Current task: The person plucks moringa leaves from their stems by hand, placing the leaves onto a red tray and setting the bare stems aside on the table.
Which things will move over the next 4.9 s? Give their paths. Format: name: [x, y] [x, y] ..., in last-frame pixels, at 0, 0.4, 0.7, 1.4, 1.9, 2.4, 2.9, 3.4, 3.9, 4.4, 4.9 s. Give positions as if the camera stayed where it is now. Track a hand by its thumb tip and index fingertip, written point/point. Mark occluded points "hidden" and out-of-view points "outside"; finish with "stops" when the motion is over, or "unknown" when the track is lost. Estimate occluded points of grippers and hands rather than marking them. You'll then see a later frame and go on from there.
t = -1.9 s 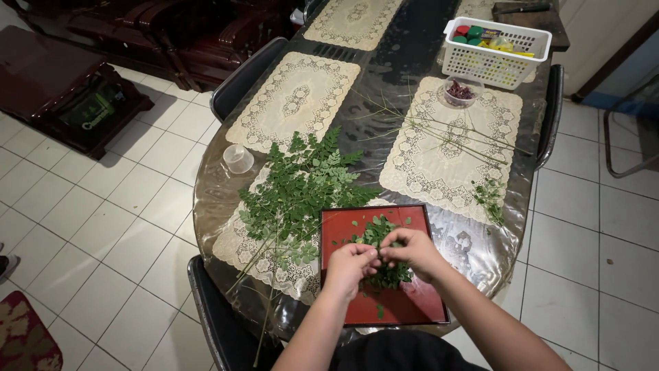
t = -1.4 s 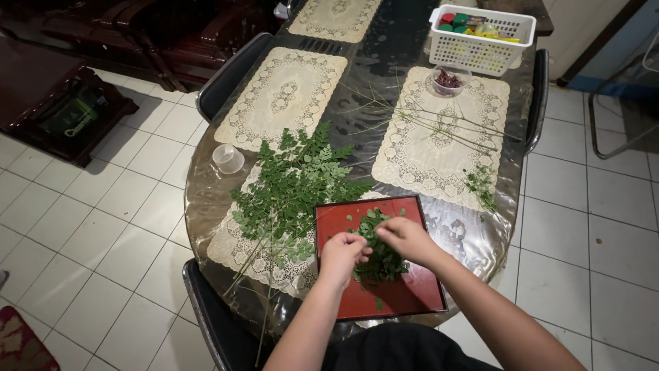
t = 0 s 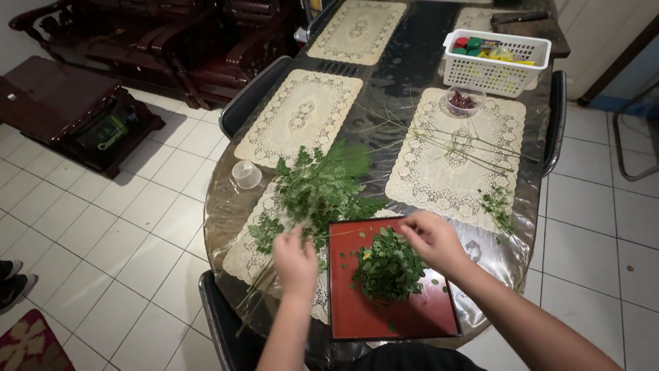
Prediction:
long-stemmed moringa branch: [305, 222] [381, 228] [386, 223] [309, 213] [291, 231] stops
small moringa sprig: hidden hidden hidden [427, 256] [400, 258] [385, 259] [388, 255] [385, 253] [382, 256] [382, 256] [358, 249]
left hand: [306, 244]/[300, 231] [359, 259]/[356, 233] [386, 236]/[375, 231] [325, 213]/[318, 220] [397, 249]/[403, 252] [385, 255]/[391, 256] [387, 253]/[389, 252] [390, 257]/[384, 249] [382, 259]/[381, 252] [383, 258]/[383, 254] [353, 249]/[354, 246]
right hand: [404, 231]/[404, 226] [398, 224]/[400, 221] [392, 242]/[396, 241] [425, 248]/[419, 254] [403, 246]/[392, 244] [478, 195]/[479, 197] [394, 263]/[386, 248] [392, 249]/[396, 248] [389, 255]/[388, 252] [390, 252]/[389, 252] [407, 238]/[406, 233]

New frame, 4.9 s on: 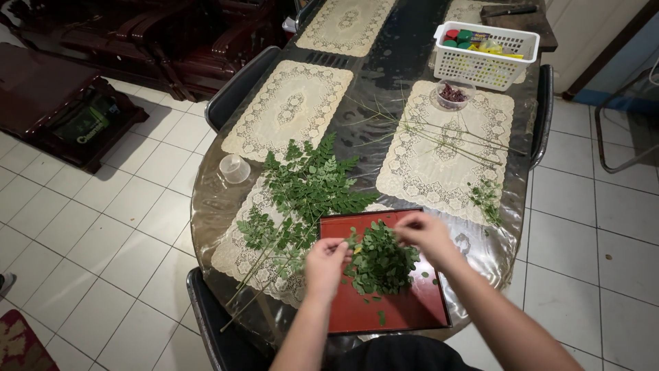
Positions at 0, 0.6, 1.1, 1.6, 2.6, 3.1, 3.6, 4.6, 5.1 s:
long-stemmed moringa branch: [281, 227] [281, 227] [281, 227] [281, 227] [281, 227] [281, 227] [281, 227] [348, 241] [297, 221]
small moringa sprig: [350, 245] [358, 248] [376, 251] [377, 254] [364, 256] [379, 262] [492, 207] hidden hidden
left hand: [345, 245]/[346, 242] [359, 249]/[358, 245] [379, 259]/[375, 253] [374, 259]/[372, 255] [367, 258]/[365, 255] [379, 261]/[378, 258] [321, 237]/[322, 230] [336, 251]/[348, 244] [325, 216]/[322, 205]
right hand: [399, 234]/[398, 229] [397, 227]/[397, 231] [379, 243]/[382, 258] [392, 244]/[391, 241] [394, 253]/[393, 247] [397, 257]/[395, 258] [488, 205]/[507, 179] [405, 245]/[405, 238] [410, 232]/[404, 237]

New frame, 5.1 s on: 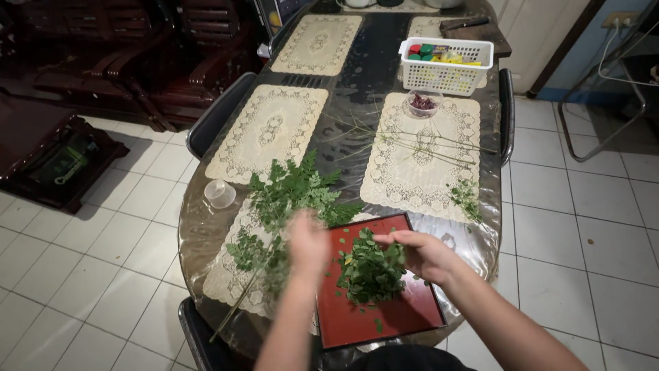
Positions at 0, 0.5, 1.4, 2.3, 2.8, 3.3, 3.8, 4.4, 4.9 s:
long-stemmed moringa branch: [288, 235] [271, 248] [271, 248] [271, 248] [271, 248] [271, 248] [271, 248] [265, 244] [272, 203]
small moringa sprig: [393, 253] [384, 249] [380, 258] [360, 263] [354, 265] [460, 191] hidden hidden hidden
left hand: [316, 228]/[312, 217] [379, 254]/[386, 255] [376, 261]/[376, 254] [355, 264]/[354, 261] [352, 264]/[352, 261] [368, 269]/[368, 253] [273, 273]/[268, 264] [269, 245]/[270, 243] [273, 218]/[275, 212]
right hand: [399, 235]/[393, 241] [396, 235]/[382, 230] [383, 252]/[384, 251] [371, 271]/[365, 248] [378, 262]/[375, 248] [456, 190]/[454, 201] [418, 240]/[418, 233] [388, 262]/[385, 257] [384, 231]/[381, 224]

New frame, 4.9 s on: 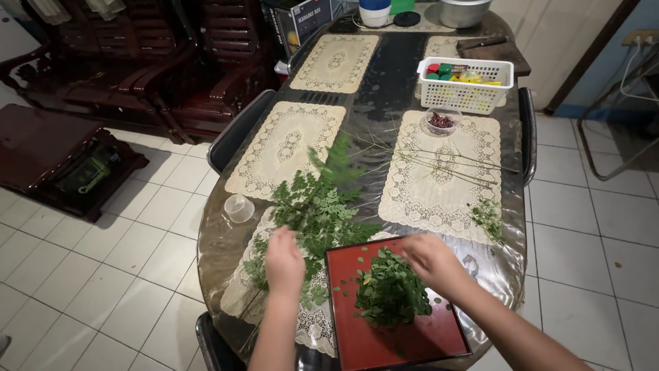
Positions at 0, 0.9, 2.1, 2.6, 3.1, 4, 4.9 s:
long-stemmed moringa branch: [293, 227] [345, 281] [281, 271] stops
small moringa sprig: hidden hidden [406, 281] [409, 285] [400, 305] [394, 284] [383, 287]
left hand: [292, 241]/[294, 235] [322, 287]/[326, 282] [403, 277]/[408, 281] [408, 273]/[419, 279] [397, 290]/[404, 297] [402, 294]/[391, 280] [383, 289]/[379, 285]
right hand: [406, 256]/[403, 249] [420, 273]/[418, 270] [413, 272]/[408, 275] [409, 274]/[407, 273] [487, 212]/[482, 220] [399, 280]/[396, 277] [394, 275]/[392, 277]

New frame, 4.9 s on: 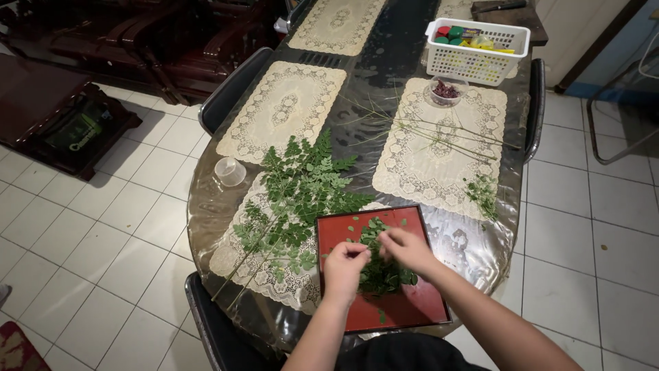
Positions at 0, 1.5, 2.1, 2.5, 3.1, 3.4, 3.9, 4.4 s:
long-stemmed moringa branch: [263, 230] [263, 230] [276, 193] [337, 134] [440, 137] stops
large leafy moringa branch: [306, 182] [306, 182] [306, 182] [306, 182] [297, 186] [319, 149] [410, 160] [416, 172]
small moringa sprig: [369, 250] [485, 193] hidden hidden hidden hidden hidden hidden
left hand: [367, 252]/[365, 248] [274, 245]/[271, 237] [279, 202]/[279, 200] [303, 217]/[296, 213] [248, 246]/[245, 240] [281, 223]/[282, 220] [367, 240]/[366, 242] [375, 241]/[370, 250]
right hand: [380, 240]/[378, 242] [483, 191]/[499, 185] [395, 238]/[393, 234] [423, 211]/[416, 210] [400, 211]/[400, 202] [385, 246]/[383, 239] [383, 238]/[382, 228] [389, 251]/[392, 252]

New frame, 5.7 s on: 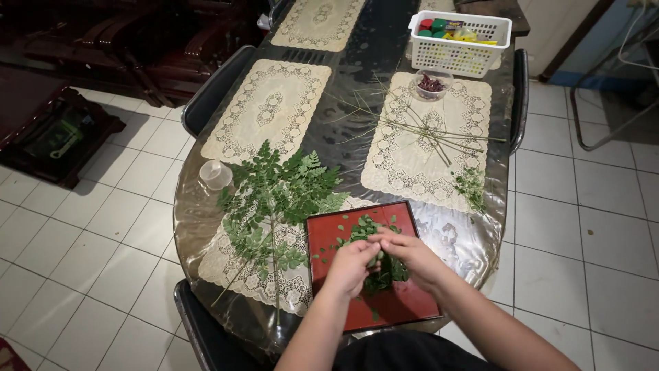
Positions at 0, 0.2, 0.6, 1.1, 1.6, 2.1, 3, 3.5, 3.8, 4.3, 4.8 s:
small moringa sprig: [378, 253] [377, 253] [382, 257] [375, 254] [371, 253] [365, 254] [367, 245] [449, 205] [478, 188] hidden hidden
left hand: [376, 243]/[382, 246] [375, 248]/[380, 252] [376, 250]/[381, 257] [373, 246]/[381, 243] [363, 243]/[371, 246] [369, 255]/[368, 251] [364, 249]/[365, 241] [350, 262]/[356, 238] [278, 256]/[264, 244] [248, 271]/[241, 264] [249, 267]/[247, 259]
right hand: [384, 239]/[371, 239] [390, 239]/[379, 233] [386, 246]/[388, 246] [477, 193]/[489, 168] [378, 247]/[374, 241] [376, 254]/[373, 249] [371, 244]/[379, 250] [449, 195]/[452, 211] [477, 186]/[487, 182] [400, 233]/[389, 222] [347, 248]/[346, 241]

